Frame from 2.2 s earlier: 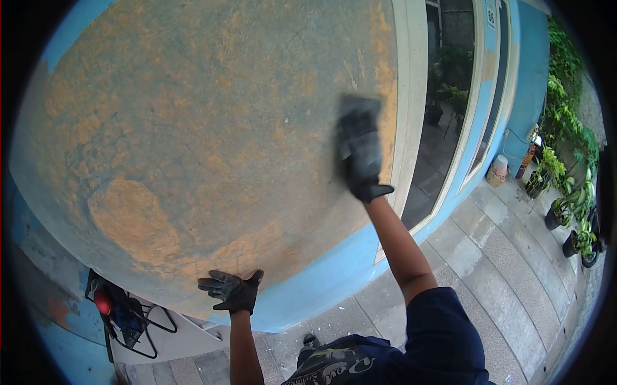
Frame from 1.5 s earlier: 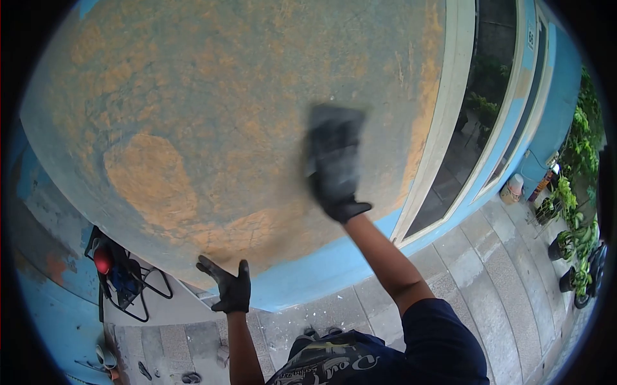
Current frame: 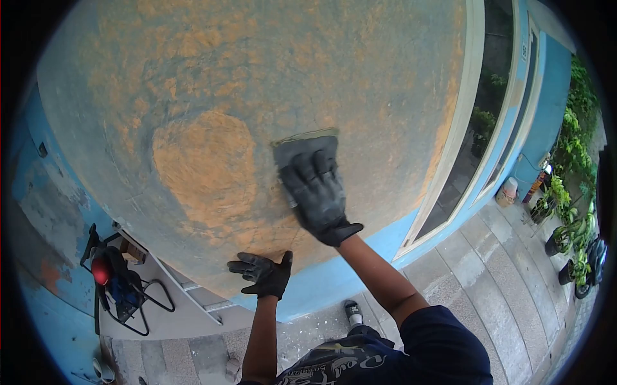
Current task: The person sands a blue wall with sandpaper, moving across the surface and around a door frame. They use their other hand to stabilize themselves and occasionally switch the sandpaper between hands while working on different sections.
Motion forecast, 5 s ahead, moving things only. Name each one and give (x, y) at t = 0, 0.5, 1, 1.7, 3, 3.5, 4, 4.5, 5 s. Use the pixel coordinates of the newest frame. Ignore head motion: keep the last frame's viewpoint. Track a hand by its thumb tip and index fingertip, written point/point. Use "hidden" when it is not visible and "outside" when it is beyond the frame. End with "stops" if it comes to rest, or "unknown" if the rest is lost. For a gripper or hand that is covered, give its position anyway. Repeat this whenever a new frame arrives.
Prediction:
dark gray folded sandpaper: (308, 162) (369, 145) (388, 142) (292, 305) (168, 206) (186, 203) (212, 201) (275, 175) (160, 224)
left hand: (289, 253)/(237, 257) (289, 263)/(237, 257) (286, 276)/(239, 260) (292, 318)/(289, 284) (191, 199)/(166, 183) (211, 192)/(179, 184) (228, 182)/(190, 181) (296, 164)/(258, 154) (171, 212)/(147, 211)
right hand: (303, 185)/(294, 162) (348, 163)/(354, 140) (363, 165)/(364, 145) (304, 323)/(283, 310) (352, 206)/(374, 182) (354, 210)/(376, 182) (398, 164)/(422, 136) stops

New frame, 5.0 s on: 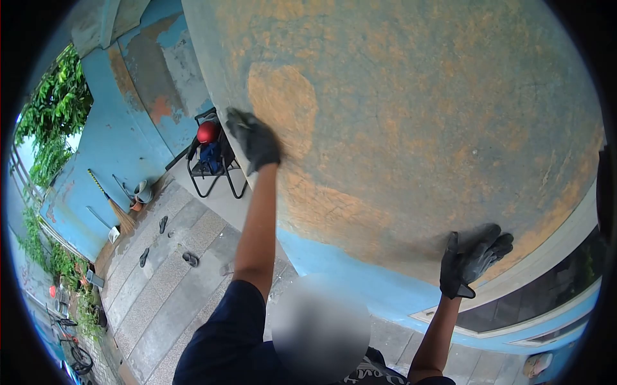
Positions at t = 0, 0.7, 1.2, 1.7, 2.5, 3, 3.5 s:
dark gray folded sandpaper: (243, 126) (279, 127) (351, 165) (327, 158) (294, 152) (305, 152) (312, 154)
left hand: (257, 124)/(240, 112) (293, 127)/(269, 102) (290, 181)/(312, 135) (335, 161)/(310, 133) (296, 157)/(280, 130) (303, 152)/(280, 130) (318, 161)/(295, 133)

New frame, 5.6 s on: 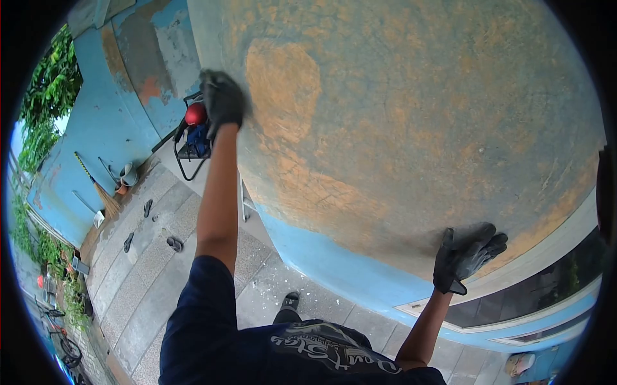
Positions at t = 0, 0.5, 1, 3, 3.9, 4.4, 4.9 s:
dark gray folded sandpaper: (211, 89) (250, 101) (244, 122) (219, 119) (241, 69) (252, 72) (350, 138)
left hand: (236, 80)/(224, 73) (275, 102)/(249, 85) (262, 115)/(241, 102) (234, 116)/(222, 103) (249, 80)/(232, 60) (256, 79)/(244, 58) (360, 148)/(348, 113)

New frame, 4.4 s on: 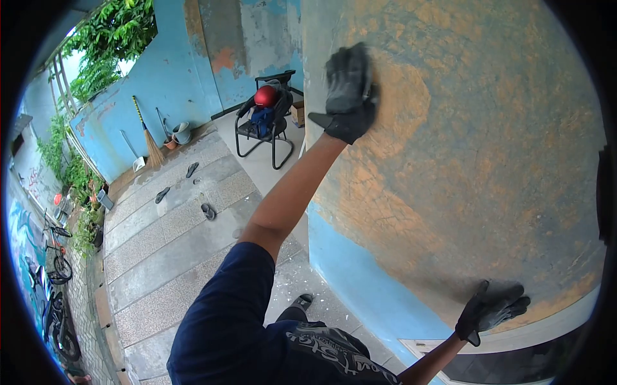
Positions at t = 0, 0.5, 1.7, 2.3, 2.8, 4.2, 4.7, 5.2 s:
dark gray folded sandpaper: (361, 77) (435, 171) (530, 309) (486, 337) (462, 340) (482, 297) (494, 327) (475, 323)
left hand: (362, 86)/(357, 61) (440, 182)/(441, 148) (527, 318)/(547, 310) (481, 351)/(495, 348) (439, 361)/(467, 351) (390, 310)/(389, 309) (370, 309)/(370, 308) (363, 314)/(364, 315)
right hand: (491, 281)/(523, 288) (490, 281)/(523, 287) (459, 353)/(475, 352) (462, 366)/(465, 349) (467, 351)/(463, 339) (475, 314)/(487, 301) (472, 321)/(487, 320) (468, 324)/(483, 321)

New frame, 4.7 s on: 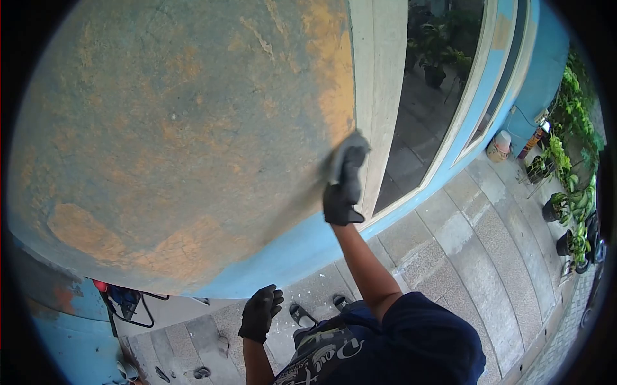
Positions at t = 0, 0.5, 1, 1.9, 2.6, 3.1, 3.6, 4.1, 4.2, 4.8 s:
dark gray folded sandpaper: (348, 157) (327, 184) (328, 186) (341, 169) (336, 176) (347, 176) (352, 171) (341, 163) (356, 184) (342, 168)
left hand: (270, 293)/(274, 288) (277, 298)/(282, 293) (277, 298)/(282, 294) (279, 296)/(284, 293) (283, 292)/(287, 289) (266, 281)/(268, 273) (204, 243)/(208, 236) (215, 234)/(222, 231) stops
right hand: (327, 183)/(334, 165) (326, 191)/(328, 174) (321, 202)/(326, 184) (327, 189)/(336, 174) (330, 187)/(337, 169) (336, 192)/(347, 174) (337, 185)/(351, 172) (333, 181)/(342, 166) (343, 194)/(351, 183) (334, 184)/(342, 168)

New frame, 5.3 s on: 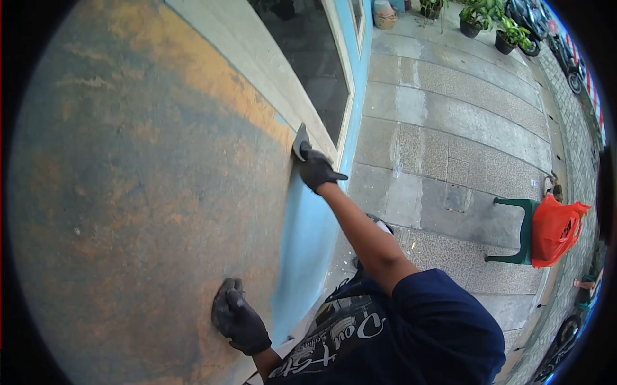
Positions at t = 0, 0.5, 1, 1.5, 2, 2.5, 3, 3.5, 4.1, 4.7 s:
dark gray folded sandpaper: (301, 142) (274, 115) (268, 121) (300, 140) (253, 115) (256, 125) (301, 144) (296, 134) (232, 114) (304, 143)
right hand: (297, 160)/(294, 147) (275, 138)/(271, 126) (272, 136)/(269, 122) (295, 155)/(291, 146) (260, 144)/(254, 121) (258, 140)/(261, 115) (300, 161)/(296, 149) (294, 149)/(290, 137) (244, 141)/(237, 114) (298, 157)/(297, 143)

